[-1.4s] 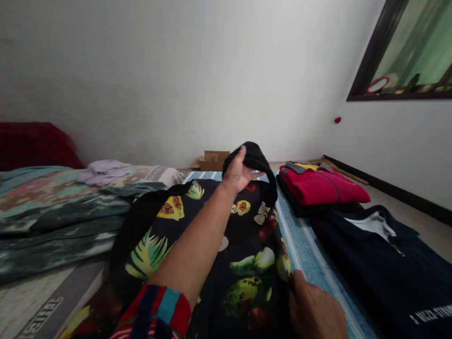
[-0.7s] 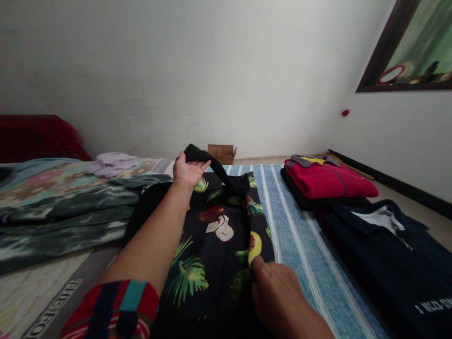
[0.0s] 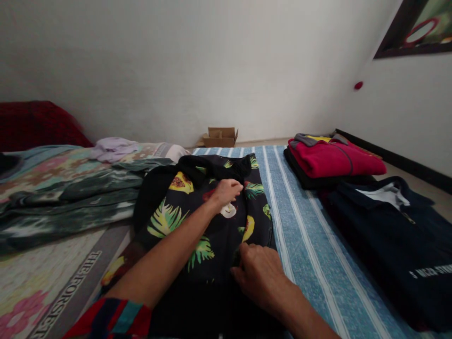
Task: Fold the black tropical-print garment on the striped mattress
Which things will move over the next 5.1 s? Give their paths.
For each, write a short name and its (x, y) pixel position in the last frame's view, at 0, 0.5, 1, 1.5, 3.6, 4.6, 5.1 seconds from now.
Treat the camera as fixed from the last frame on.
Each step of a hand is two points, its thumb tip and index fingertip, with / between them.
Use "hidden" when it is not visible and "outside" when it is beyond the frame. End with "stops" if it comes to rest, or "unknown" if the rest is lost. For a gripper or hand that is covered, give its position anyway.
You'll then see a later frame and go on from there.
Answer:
black tropical-print garment: (201, 234) (204, 230) (199, 237) (201, 234) (199, 217) stops
left hand: (242, 187)/(241, 187) (264, 232)/(266, 220) (269, 252)/(272, 242) (260, 269)/(262, 250) unknown
right hand: (240, 268)/(242, 260) (235, 321)/(239, 286) (289, 325)/(276, 312) (268, 312)/(258, 300) (231, 195)/(236, 183) (232, 195)/(238, 181) (233, 195)/(235, 185)

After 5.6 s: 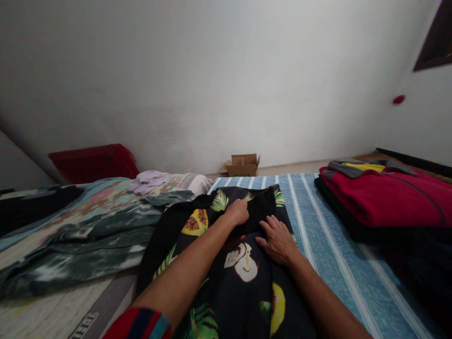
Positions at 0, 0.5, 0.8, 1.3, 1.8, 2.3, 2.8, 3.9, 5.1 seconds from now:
black tropical-print garment: (225, 264) (224, 263) (225, 263) (224, 265) (223, 264) (222, 267) (221, 254) (222, 257) (235, 270)
left hand: (247, 211)/(248, 207) (244, 200)/(244, 199) (242, 203)/(242, 202) (232, 225)/(230, 224) (188, 202)/(187, 203) (187, 207)/(193, 201) (240, 293)/(247, 287) outside/(276, 336) (270, 200)/(272, 198)
right hand: (257, 239)/(260, 224) (258, 238)/(259, 223) (258, 238)/(259, 220) (258, 239)/(257, 224) (258, 239)/(257, 225) (259, 240)/(258, 225) (267, 239)/(263, 223) (268, 238)/(263, 224) (263, 235)/(262, 216)

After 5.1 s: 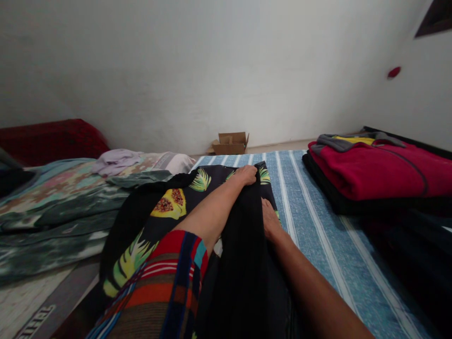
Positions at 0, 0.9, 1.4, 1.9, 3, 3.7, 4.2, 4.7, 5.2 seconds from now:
black tropical-print garment: (215, 250) (204, 257) (207, 267) (205, 266) (189, 273) (195, 267) (194, 266) (195, 266) (192, 265)
left hand: (253, 179)/(255, 177) (248, 181)/(253, 180) (244, 196)/(249, 194) (242, 197)/(248, 193) (268, 282)/(262, 296) (269, 295)/(261, 264) (286, 307)/(256, 251) (284, 306)/(253, 253) (233, 262)/(231, 248)

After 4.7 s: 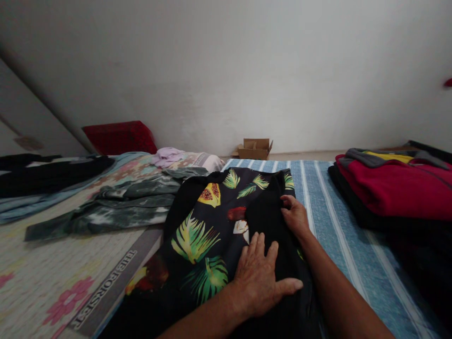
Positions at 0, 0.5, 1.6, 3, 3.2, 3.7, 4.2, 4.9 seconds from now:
left hand: (302, 283)/(276, 243) (260, 245)/(257, 235) (263, 240)/(261, 227) (270, 288)/(259, 275) (272, 298)/(263, 279) (279, 338)/(273, 307) (251, 311)/(248, 284) (279, 233)/(264, 213)

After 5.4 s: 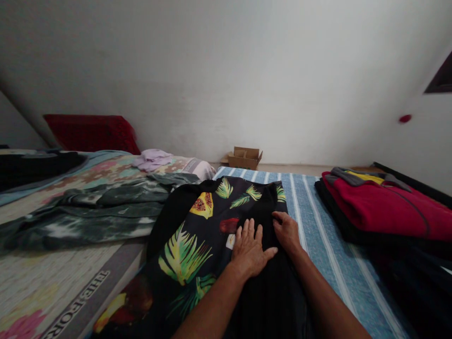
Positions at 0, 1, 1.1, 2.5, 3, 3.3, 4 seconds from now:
black tropical-print garment: (218, 252) (218, 252) (218, 253) (215, 272) (215, 286) (217, 289) (218, 290)
left hand: (277, 247)/(261, 226) (276, 247)/(261, 226) (276, 247)/(261, 226) (274, 244)/(265, 230) outside outside outside
right hand: (276, 219)/(271, 213) (276, 220)/(271, 215) (276, 220)/(271, 215) (286, 281)/(280, 270) outside outside outside

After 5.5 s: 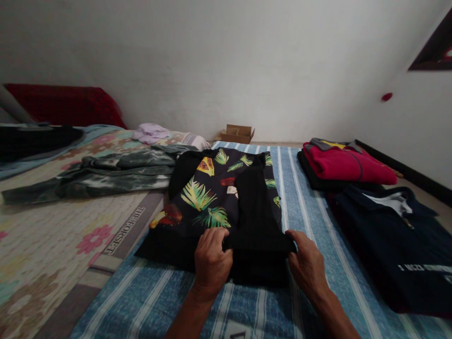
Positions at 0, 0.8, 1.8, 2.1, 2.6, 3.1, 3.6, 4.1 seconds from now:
left hand: (222, 248)/(230, 239) (236, 251)/(245, 240) (243, 244)/(253, 229) (251, 250)/(254, 231) (242, 190)/(240, 191) (241, 186)/(238, 188) (235, 184)/(231, 186) (240, 184)/(236, 184)
right hand: (292, 246)/(284, 237) (290, 254)/(278, 232) (279, 247)/(268, 227) (275, 253)/(266, 233) (266, 184)/(266, 189) stops

